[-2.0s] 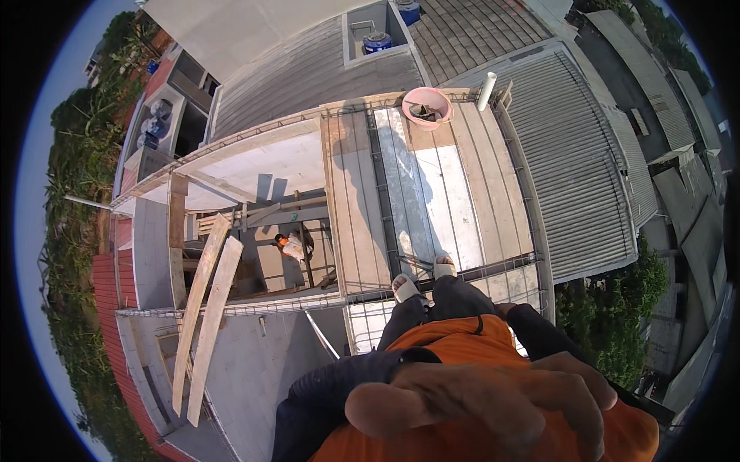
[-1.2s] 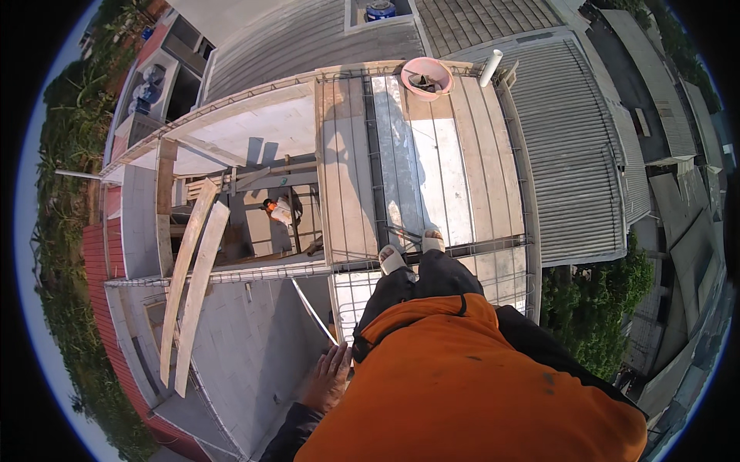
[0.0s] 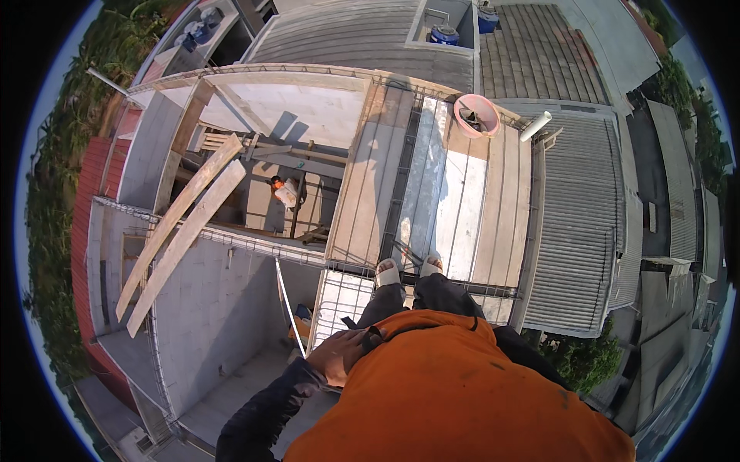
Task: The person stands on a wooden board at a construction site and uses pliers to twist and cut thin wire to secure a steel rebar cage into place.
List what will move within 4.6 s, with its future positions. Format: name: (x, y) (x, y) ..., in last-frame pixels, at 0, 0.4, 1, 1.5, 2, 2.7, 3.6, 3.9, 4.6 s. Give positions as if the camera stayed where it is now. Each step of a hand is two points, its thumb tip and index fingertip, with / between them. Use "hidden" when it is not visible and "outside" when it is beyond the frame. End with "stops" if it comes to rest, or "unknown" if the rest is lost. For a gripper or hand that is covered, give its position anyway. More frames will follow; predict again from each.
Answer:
long steel pliers with orange-marked handles: (407, 253) (407, 253) (407, 253) (407, 253) (407, 253) (407, 253) (407, 253) (410, 247) (397, 291)
left hand: (371, 369)/(385, 334) (366, 373)/(376, 335) (369, 374)/(373, 343) (412, 396)/(401, 357) (449, 394)/(440, 364) (472, 390)/(454, 355) (449, 314)/(432, 313) (444, 305)/(429, 306) (452, 335)/(454, 338)

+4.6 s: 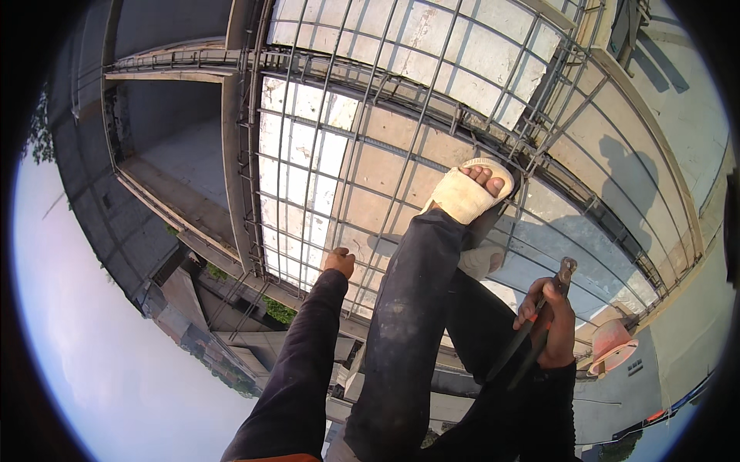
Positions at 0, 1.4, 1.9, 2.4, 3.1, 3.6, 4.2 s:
long steel pliers with orange-marked handles: (541, 314) outside hidden outside (563, 460) (620, 449) (632, 409)
thin tie wire: (343, 251) (449, 444) hidden hidden hidden hidden hidden
left hand: (344, 256)/(338, 253) (477, 450)/(466, 444) unknown
right hand: (548, 280)/(530, 287) outside/(520, 451) unknown

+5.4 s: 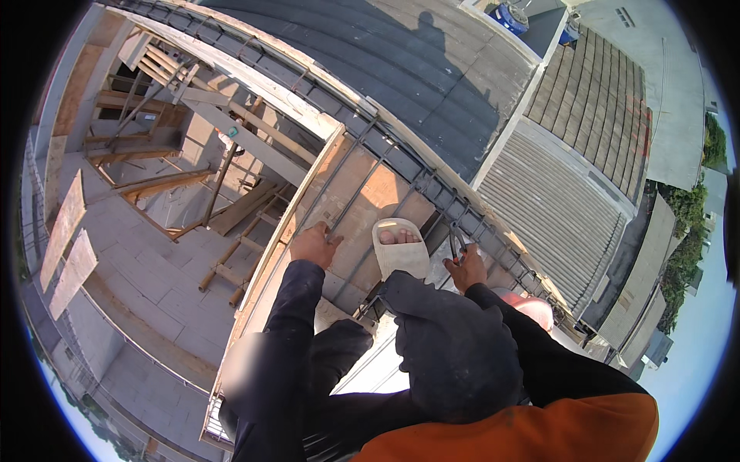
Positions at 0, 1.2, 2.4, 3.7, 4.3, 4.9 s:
thin tie wire: hidden hidden hidden (303, 220) (324, 205) (396, 170)
left hand: (339, 237)/(327, 233) (338, 227)/(331, 217) (311, 215)/(304, 211) (310, 218)/(303, 216) (311, 188)/(321, 178) (340, 157)/(342, 151)
right hand: (446, 262)/(465, 253) (449, 285)/(455, 282) (453, 289)/(456, 292) (361, 131)/(358, 135) (340, 203)/(335, 202) (393, 169)/(391, 174)

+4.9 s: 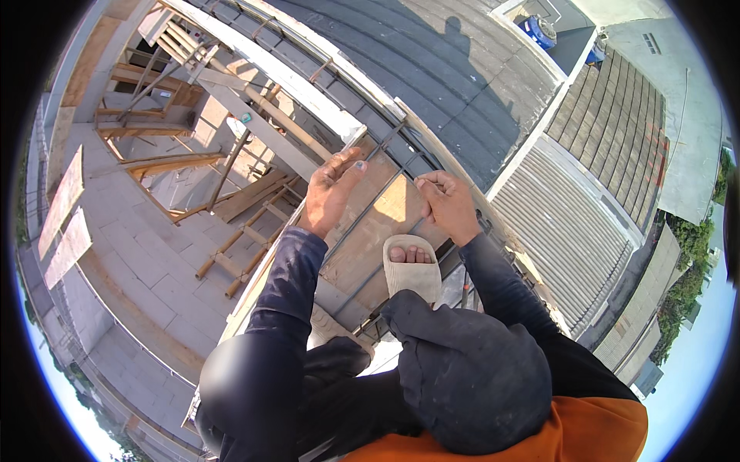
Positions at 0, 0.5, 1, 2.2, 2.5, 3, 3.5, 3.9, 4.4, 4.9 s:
thin tie wire: (421, 185) (416, 166) (401, 157) (390, 155) (394, 157) (393, 155) (389, 151) (389, 151) (383, 148) (394, 151)
left hand: (360, 164)/(363, 156) (370, 115)/(374, 109) (370, 163)/(359, 146) (368, 161)/(359, 148) (370, 161)/(366, 155) (377, 146)/(374, 148) (376, 146)/(377, 149) (380, 145)/(379, 147) (391, 164)/(367, 142) (395, 163)/(402, 166)
right hand: (418, 184)/(414, 187) (420, 169)/(421, 167) (411, 160)/(410, 156) (408, 154)/(407, 152) (412, 152)/(409, 149) (405, 147)/(403, 148) (404, 147)/(396, 151) (396, 150)/(389, 152) (385, 140)/(400, 153) (392, 142)/(402, 149)

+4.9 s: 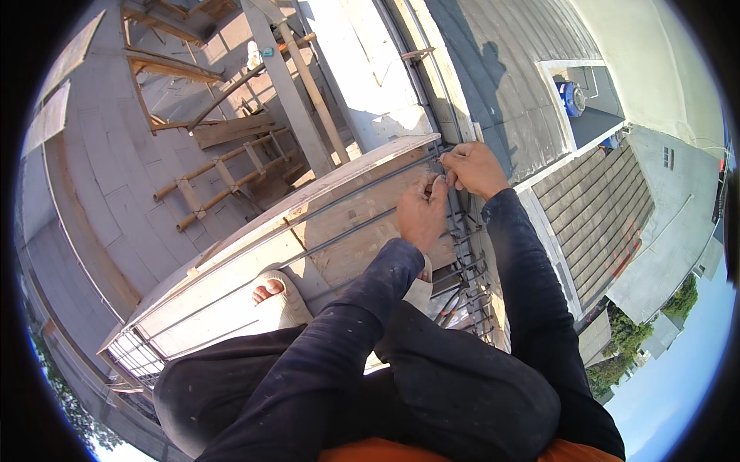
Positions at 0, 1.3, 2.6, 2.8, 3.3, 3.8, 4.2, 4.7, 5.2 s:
thin tie wire: (442, 165) (442, 155) (448, 150) (448, 151) (435, 158) (445, 161) (449, 157) (449, 156) (443, 153)
left hand: (441, 179)/(442, 183) (404, 190)/(404, 170) (382, 185)/(378, 170) (385, 181)/(374, 175) (376, 184)/(373, 167) (378, 175)/(389, 179) stops
right hand: (445, 157)/(447, 166) (448, 151)/(446, 168) (457, 145)/(457, 156) (457, 146)/(454, 157) (445, 156)/(442, 165) (463, 159)/(458, 166) (462, 154)/(460, 163) (456, 174)/(463, 161) (449, 162)/(454, 157)

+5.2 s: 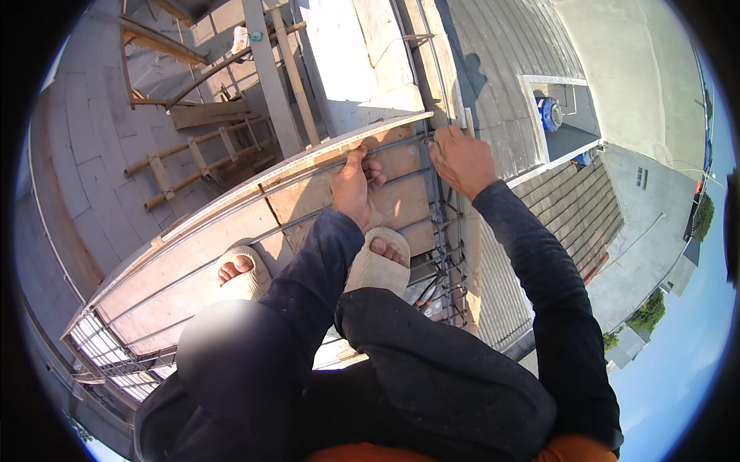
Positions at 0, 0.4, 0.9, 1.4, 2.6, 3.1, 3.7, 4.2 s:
long steel pliers with orange-marked handles: (427, 295) (427, 295) (428, 289) (478, 222) (473, 178) (477, 167) (473, 164) (468, 185)
right hand: (437, 146)/(442, 142) (438, 143)/(436, 150) (411, 298)/(431, 294) (470, 229)/(470, 214) (470, 206)/(482, 192) (481, 175)/(483, 177) (490, 188)/(486, 142) (473, 203)/(473, 198)

